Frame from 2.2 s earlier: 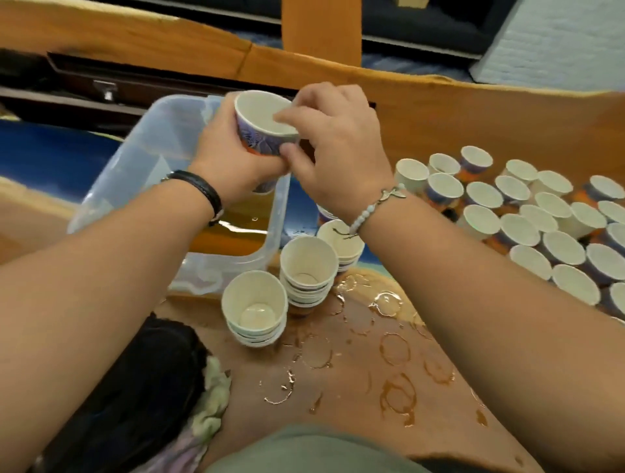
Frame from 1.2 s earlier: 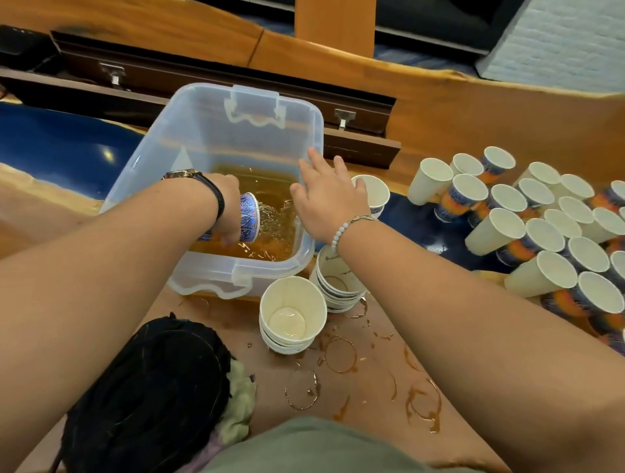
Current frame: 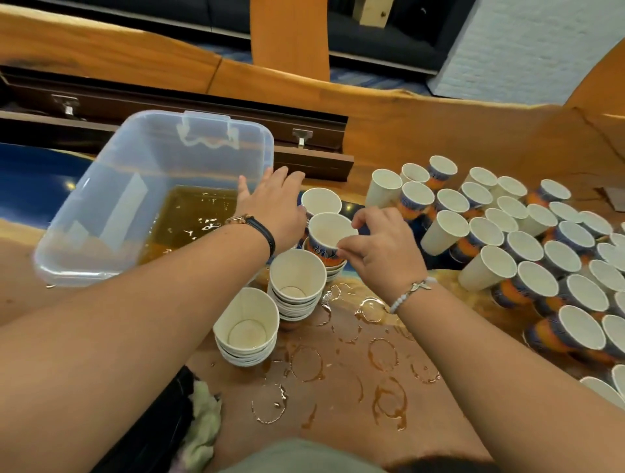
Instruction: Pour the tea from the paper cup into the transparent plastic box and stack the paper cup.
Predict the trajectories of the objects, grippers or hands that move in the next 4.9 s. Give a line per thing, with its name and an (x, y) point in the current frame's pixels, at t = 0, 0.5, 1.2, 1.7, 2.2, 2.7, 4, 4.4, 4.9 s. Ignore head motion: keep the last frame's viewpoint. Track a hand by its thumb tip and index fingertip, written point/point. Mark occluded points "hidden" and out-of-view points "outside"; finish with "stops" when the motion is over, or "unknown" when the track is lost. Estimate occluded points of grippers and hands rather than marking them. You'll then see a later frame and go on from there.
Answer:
blue and orange paper cup: (566, 331) (566, 331) (555, 324) (436, 197) (205, 169) (186, 239) (336, 228) (321, 247) (321, 247)
blue and orange paper cup: (603, 392) (603, 392) (603, 392) (603, 392) (603, 392) (603, 392) (603, 392) (603, 392) (576, 414)
left hand: (303, 199)/(302, 164) (382, 198)/(368, 168) (464, 262)/(467, 240) (434, 232)/(416, 159) (227, 198)/(189, 142) (184, 265)/(172, 226) (294, 225)/(291, 192) (302, 221)/(292, 189) (505, 287)/(503, 258)
right hand: (341, 255)/(342, 250) (438, 259)/(441, 242) (559, 322)/(557, 321) (434, 200)/(431, 202) (245, 207)/(258, 190) (246, 216)/(258, 185) (344, 232)/(340, 220) (385, 264)/(369, 236) (556, 391)/(579, 378)

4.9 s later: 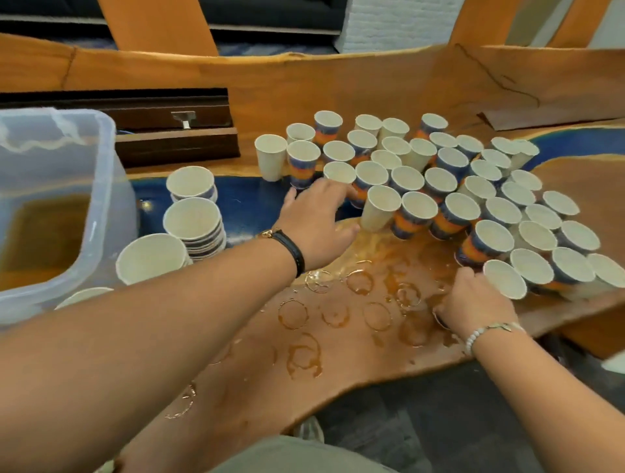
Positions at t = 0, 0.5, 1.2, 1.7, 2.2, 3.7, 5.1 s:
blue and orange paper cup: (447, 312) (402, 237) (69, 76) (17, 175) (58, 241) (161, 167) (161, 167)
white paper cup: (271, 157) (271, 157) (271, 157) (271, 157) (271, 157) (260, 154) (19, 185)
left hand: (359, 217)/(357, 190) (377, 247)/(363, 198) (136, 116)/(62, 61) (58, 206)/(1, 159) (52, 270)/(35, 242) (141, 155)/(135, 118) (41, 214)/outside
right hand: (440, 298)/(455, 281) (395, 242)/(404, 230) (115, 52)/(120, 27) (92, 158)/(103, 127) (90, 156)/(103, 125) (245, 142)/(256, 132) (71, 169)/(86, 144)

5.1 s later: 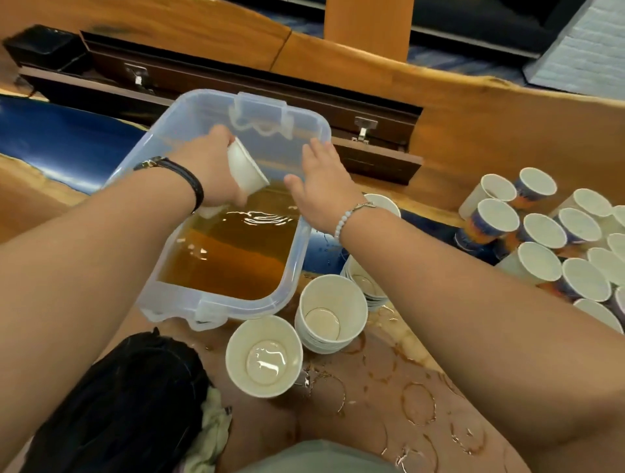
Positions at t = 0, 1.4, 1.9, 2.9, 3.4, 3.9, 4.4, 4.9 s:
white paper cup: (240, 172) (400, 188) (382, 210) stops
blue and orange paper cup: (487, 225) (487, 225) (479, 222) (347, 123) (249, 153) (227, 207) (302, 117) (391, 178)
left hand: (246, 204)/(230, 142) (359, 182)/(355, 118) (371, 158)/(357, 127) (383, 164)/(340, 93) (258, 189)/(243, 126) (223, 238)/(221, 196) (327, 158)/(297, 85) (350, 178)/(343, 136)
right hand: (286, 173)/(302, 148) (396, 190)/(399, 194) (479, 211)/(489, 199) (365, 112)/(357, 103) (293, 176)/(305, 144) (297, 175)/(305, 144) (309, 131)/(310, 104) (401, 178)/(400, 178)

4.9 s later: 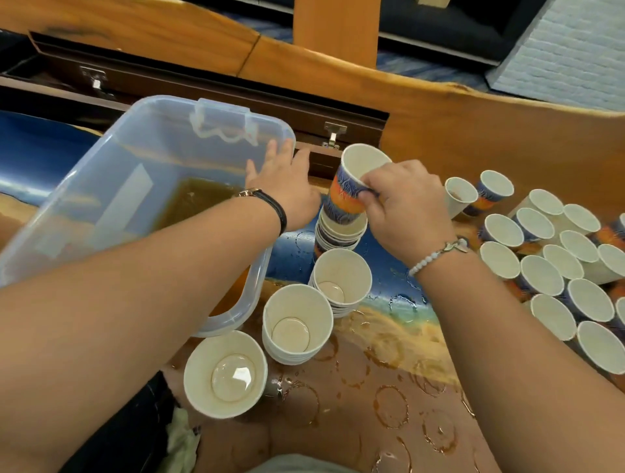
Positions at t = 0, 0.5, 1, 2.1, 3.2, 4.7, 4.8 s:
blue and orange paper cup: (353, 184) (346, 215) (350, 214) (350, 214) (350, 214) hidden hidden
white paper cup: (458, 195) (458, 195) (451, 199) (346, 130) (180, 228) (345, 219) (345, 219)
left hand: (315, 185)/(307, 143) (320, 182)/(312, 145) (396, 171)/(391, 139) (382, 160)/(350, 88) (175, 262)/(177, 202) (310, 182)/(316, 138) (312, 183)/(316, 138)
right hand: (363, 185)/(363, 184) (372, 226)/(343, 214) (467, 207)/(462, 192) (359, 129)/(358, 128) (254, 166)/(270, 150) (383, 210)/(369, 204) (417, 204)/(404, 201)

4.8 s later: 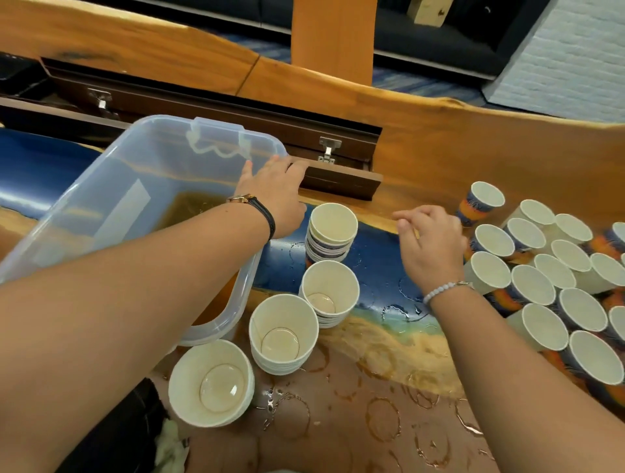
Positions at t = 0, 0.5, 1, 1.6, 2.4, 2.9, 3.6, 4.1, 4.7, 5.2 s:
blue and orange paper cup: (479, 203) (480, 202) (476, 203) (449, 144) (194, 194) (175, 254) (338, 213) (339, 286) (333, 303) (333, 303)
white paper cup: (483, 273) (483, 273) (483, 273) (483, 273) (483, 273) (483, 273) (483, 273) (483, 273) (470, 279) (426, 215)
left hand: (302, 197)/(306, 154) (436, 172)/(434, 138) (440, 194)/(439, 178) (462, 175)/(433, 131) (207, 235)/(186, 187) (162, 278)/(163, 235) (338, 218)/(320, 168) (306, 221)/(301, 183) (308, 222)/(299, 179) (309, 221)/(298, 175)
right hand: (404, 216)/(393, 213) (485, 209)/(492, 200) (490, 207)/(486, 202) (468, 147)/(460, 145) (238, 209)/(254, 191) (251, 209)/(259, 187) (364, 192)/(355, 188) (350, 287)/(345, 279) (477, 273)/(483, 265) (450, 239)/(443, 237)

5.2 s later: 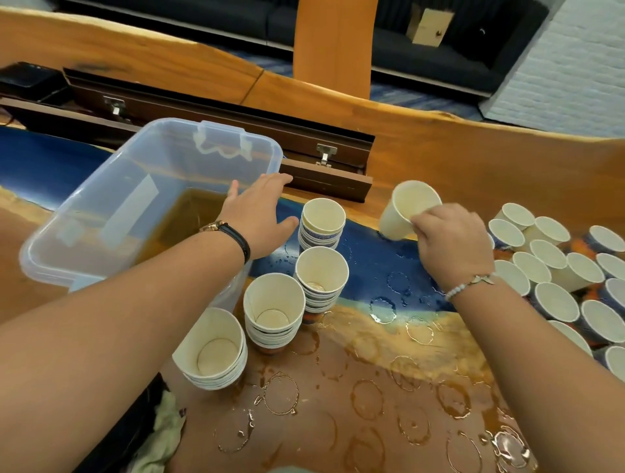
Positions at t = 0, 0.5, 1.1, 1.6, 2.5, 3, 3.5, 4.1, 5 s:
white paper cup: (407, 210) (227, 161) (176, 244) (197, 217) (327, 256) (331, 269) stops
blue and orange paper cup: (468, 243) (468, 243) (468, 243) (468, 243) (468, 243) (468, 243) (463, 246) (420, 185) (187, 214)
left hand: (299, 210)/(291, 170) (252, 197)/(223, 144) (155, 275)/(165, 235) (195, 251)/(184, 210) (295, 221)/(291, 182) (322, 217)/(313, 171) (408, 238)/(416, 212) (440, 215)/(423, 165) (182, 245)/(185, 199)
right hand: (427, 230)/(421, 228) (259, 180)/(251, 150) (237, 214)/(237, 208) (227, 216)/(231, 201) (346, 272)/(334, 265) (401, 267)/(384, 248) (477, 256)/(474, 243) (441, 189)/(436, 186) (231, 221)/(249, 186)

